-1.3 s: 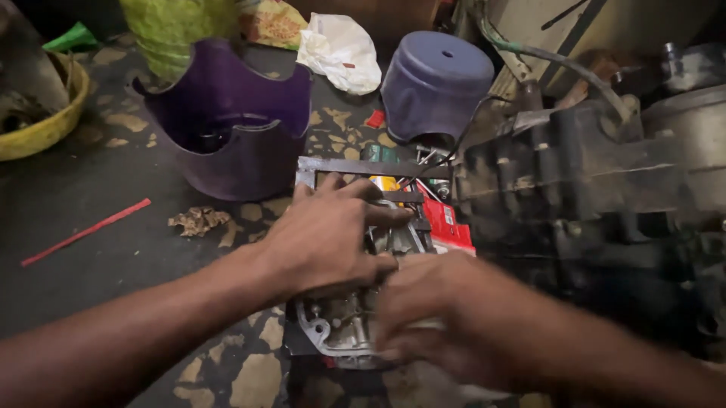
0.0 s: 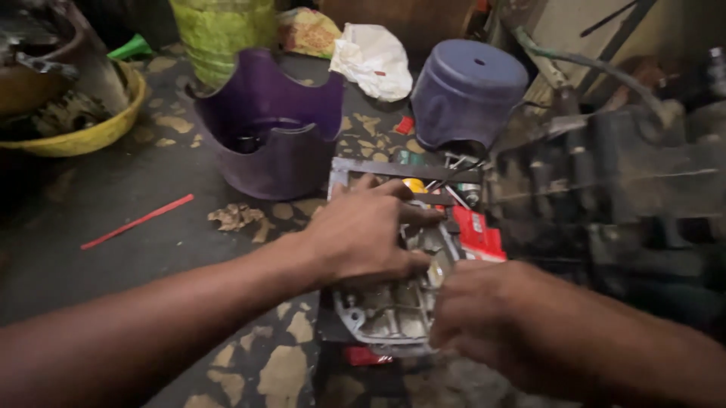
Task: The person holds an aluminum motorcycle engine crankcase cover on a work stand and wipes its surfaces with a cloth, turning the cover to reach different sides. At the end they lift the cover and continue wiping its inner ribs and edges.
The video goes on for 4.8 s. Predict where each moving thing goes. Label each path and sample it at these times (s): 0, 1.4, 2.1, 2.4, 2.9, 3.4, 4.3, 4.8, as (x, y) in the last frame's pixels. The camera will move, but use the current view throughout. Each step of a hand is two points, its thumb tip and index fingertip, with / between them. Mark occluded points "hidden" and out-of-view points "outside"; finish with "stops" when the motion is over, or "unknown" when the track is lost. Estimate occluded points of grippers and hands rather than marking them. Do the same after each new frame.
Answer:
aluminum engine crankcase cover: (391, 290) (395, 285) (397, 284) (388, 282) (400, 284) (409, 247) (404, 279) (424, 270)
dirty off-white wiping cloth: (467, 383) (466, 383) (454, 386) (457, 405) (459, 403) outside (476, 396) (526, 330)
left hand: (422, 266)/(435, 213) (429, 266)/(439, 213) (429, 267)/(443, 210) (429, 266)/(442, 210) (426, 261)/(438, 209) (427, 268)/(442, 211) (435, 264)/(442, 209) (439, 242)/(442, 210)
right hand: (439, 354)/(431, 346) (434, 350)/(431, 342) (426, 350)/(421, 344) (408, 350)/(402, 342) (426, 357)/(424, 346) (393, 357)/(387, 345) (422, 355)/(416, 344) (535, 389)/(550, 381)

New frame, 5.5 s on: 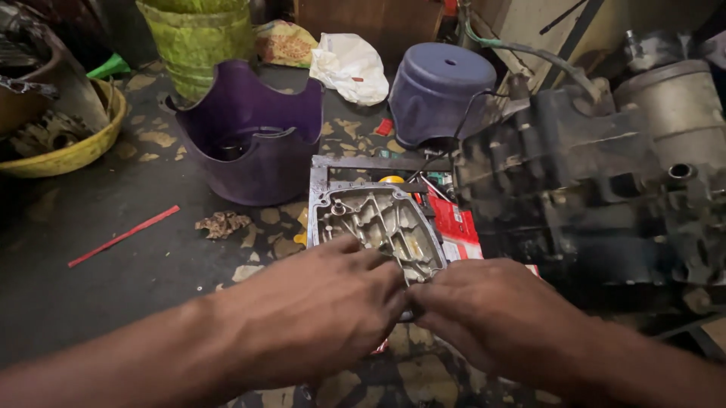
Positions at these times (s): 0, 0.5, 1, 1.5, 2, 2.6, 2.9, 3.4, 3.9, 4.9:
aluminum engine crankcase cover: (381, 244) (387, 241) (383, 242) (389, 253) (387, 242) (395, 252) (374, 253) (369, 249) (374, 253) (370, 255)
dirty off-white wiping cloth: hidden hidden (473, 331) (478, 357) (485, 362) (487, 361) (469, 352) (460, 333) (443, 349) (440, 352)
left hand: (375, 333)/(372, 313) (396, 347)/(377, 333) (400, 343)/(390, 346) (379, 222)/(355, 212) (376, 327)/(370, 324) (368, 292)/(360, 269) (231, 251)/(229, 244) (317, 292)/(329, 282) (333, 304)/(347, 309) (306, 267)/(309, 260)
right hand: (422, 326)/(422, 312) (435, 338)/(423, 310) (437, 337)/(445, 324) (443, 334)/(423, 295) (445, 329)/(425, 292) (447, 329)/(431, 295) (441, 329)/(424, 298) (444, 307)/(443, 291) (423, 319)/(422, 314) (417, 333)/(409, 310)

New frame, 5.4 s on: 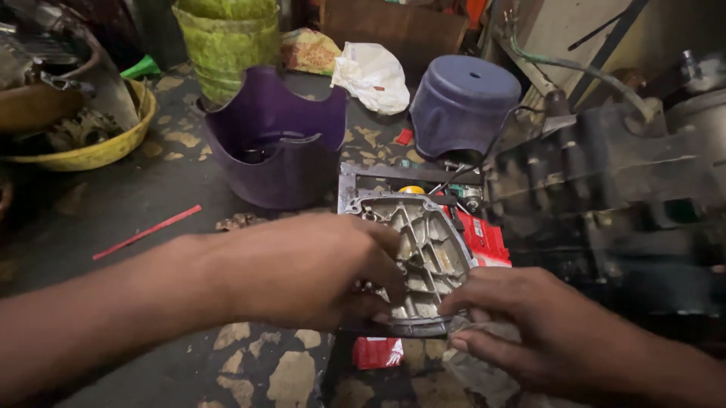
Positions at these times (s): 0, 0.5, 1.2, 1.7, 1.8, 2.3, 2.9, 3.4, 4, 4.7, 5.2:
aluminum engine crankcase cover: (413, 263) (414, 265) (412, 261) (420, 258) (421, 258) (404, 264) (400, 260) (396, 261) (406, 258) (412, 266) (416, 264)
dirty off-white wiping cloth: (482, 372) (481, 373) (487, 378) (476, 377) (477, 376) (486, 373) (458, 364) (449, 365) (436, 367) (475, 362) (522, 326)
left hand: (374, 321)/(381, 309) (365, 326)/(368, 312) (362, 292)/(354, 286) (348, 263)/(344, 246) (338, 248)/(339, 225) (204, 244)/(196, 246) (428, 230)/(418, 190) (422, 235)/(415, 195) (418, 237)/(400, 204) (425, 241)/(402, 196) (416, 219)/(403, 198)
right hand: (454, 347)/(445, 322) (457, 351)/(448, 325) (454, 351)/(438, 324) (450, 344)/(434, 322) (455, 343)/(439, 323) (464, 350)/(443, 322) (382, 318)/(391, 326) (386, 306)/(397, 315) (383, 323)/(396, 336) (449, 301)/(467, 297) (611, 354)/(616, 362)

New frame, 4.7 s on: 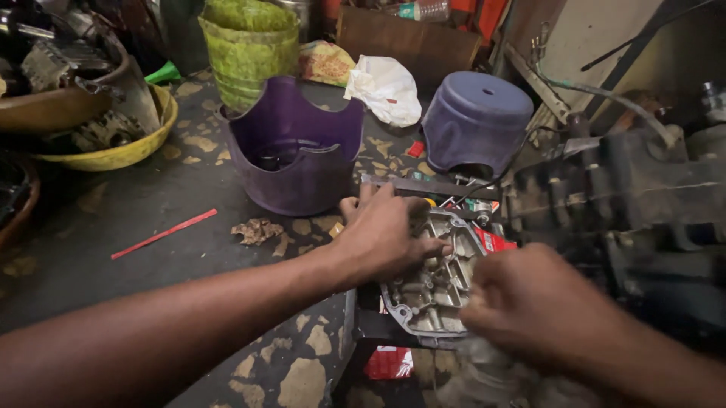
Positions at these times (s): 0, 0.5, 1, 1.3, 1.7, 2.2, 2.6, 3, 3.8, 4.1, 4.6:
aluminum engine crankcase cover: (433, 277) (438, 275) (446, 243) (456, 278) (436, 281) (441, 288) (431, 284) (432, 289) (436, 287) (436, 289) (420, 276)
dirty off-white wiping cloth: (499, 376) (543, 343) (559, 362) (569, 374) (567, 373) (564, 370) (545, 374) (557, 372) (543, 364) (557, 373) (584, 382)
left hand: (448, 252)/(424, 207) (440, 230)/(427, 209) (496, 319)/(477, 322) (481, 258)/(463, 261) (460, 268)/(447, 239) (436, 350)/(461, 235) (438, 367)/(437, 229) (438, 366)/(438, 230) (440, 368)/(439, 232) (441, 366)/(440, 231) (495, 284)/(479, 280)
right hand: (472, 314)/(490, 311) (635, 375)/(639, 384) unknown

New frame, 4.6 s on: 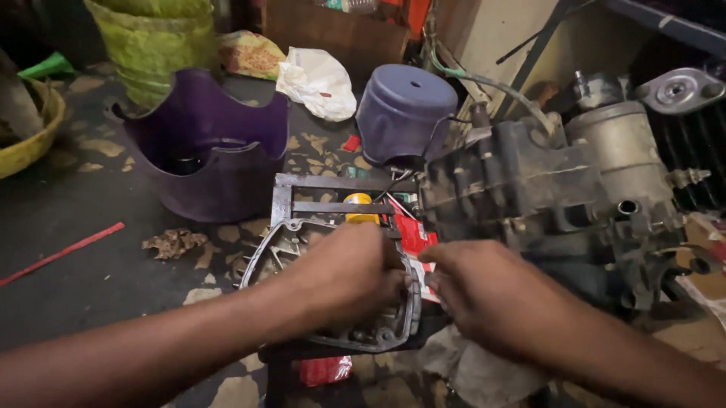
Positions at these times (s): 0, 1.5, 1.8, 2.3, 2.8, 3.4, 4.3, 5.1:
aluminum engine crankcase cover: (329, 283) (338, 276) (352, 291) (349, 298) (345, 298) (349, 298) (347, 300) (345, 292)
dirty off-white wiping cloth: (482, 368) (485, 369) (458, 379) (481, 398) (444, 385) (462, 390) (478, 390) (429, 372)
left hand: (401, 284)/(389, 281) (402, 382)/(407, 355) (337, 386)/(373, 251) (349, 388)/(345, 254) (356, 391)/(342, 254) (357, 391)/(340, 251) (370, 392)/(332, 253) (369, 363)/(329, 244)
right hand: (433, 282)/(422, 267) (446, 303)/(443, 297) (430, 320)/(421, 311) (432, 342)/(442, 345) (444, 347)/(428, 327) (433, 338)/(427, 324) (420, 313)/(428, 323) (407, 311)/(401, 298)

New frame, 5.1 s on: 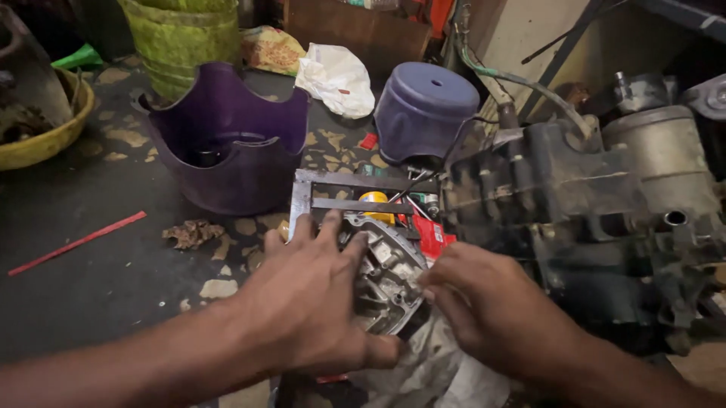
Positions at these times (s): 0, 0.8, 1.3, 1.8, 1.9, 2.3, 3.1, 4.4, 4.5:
aluminum engine crankcase cover: (365, 283) (368, 279) (367, 276) (369, 278) (368, 276) (349, 289) (346, 281) (357, 286) (359, 285)
dirty off-white wiping cloth: (448, 368) (430, 373) (450, 360) (444, 372) (420, 374) (481, 378) (463, 368) (471, 349) (474, 353)
left hand: (388, 356)/(349, 235) (386, 349)/(350, 227) (388, 351)/(349, 231) (392, 346)/(348, 230) (391, 346)/(349, 225) (410, 300)/(409, 303) (422, 290)/(390, 264) (412, 341)/(413, 229) (403, 348)/(403, 221)
right hand: (427, 306)/(422, 292) (445, 331)/(435, 317) (426, 311)/(420, 303) (426, 309)/(419, 303) (424, 316)/(419, 315) (440, 291)/(436, 299) (426, 277)/(425, 295) (439, 269)/(435, 260) (426, 264)/(424, 253)

